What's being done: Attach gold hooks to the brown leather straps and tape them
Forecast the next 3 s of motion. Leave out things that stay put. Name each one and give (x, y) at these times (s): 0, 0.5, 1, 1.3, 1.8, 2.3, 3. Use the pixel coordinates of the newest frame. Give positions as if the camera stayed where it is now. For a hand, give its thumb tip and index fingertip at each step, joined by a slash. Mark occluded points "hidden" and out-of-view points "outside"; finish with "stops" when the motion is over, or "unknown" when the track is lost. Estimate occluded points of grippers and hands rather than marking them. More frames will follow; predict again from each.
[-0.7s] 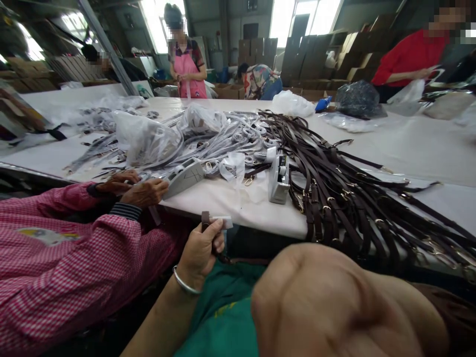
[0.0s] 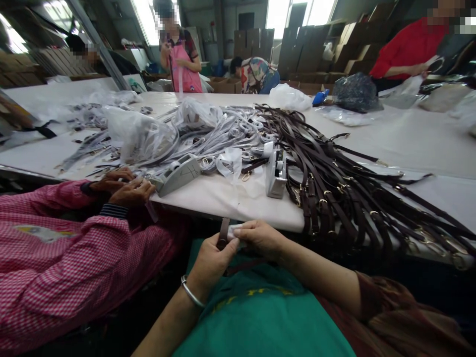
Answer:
brown leather strap with gold hook: (222, 241) (220, 257) (230, 253) (232, 252) (233, 252) (229, 243) (232, 242)
small white wrapping strip: (234, 231) (241, 223) (237, 208) (236, 210) (238, 209) (233, 216) (246, 187)
left hand: (240, 241)/(236, 245) (225, 241)/(229, 232) (233, 260)/(239, 245) (236, 258)/(241, 245) (237, 261)/(240, 247) (233, 246)/(239, 242) (229, 243)/(237, 245)
right hand: (233, 233)/(235, 241) (240, 217)/(246, 226) (239, 211)/(242, 217) (239, 210)/(241, 217) (241, 207)/(244, 213) (235, 213)/(238, 221) (239, 199)/(248, 209)

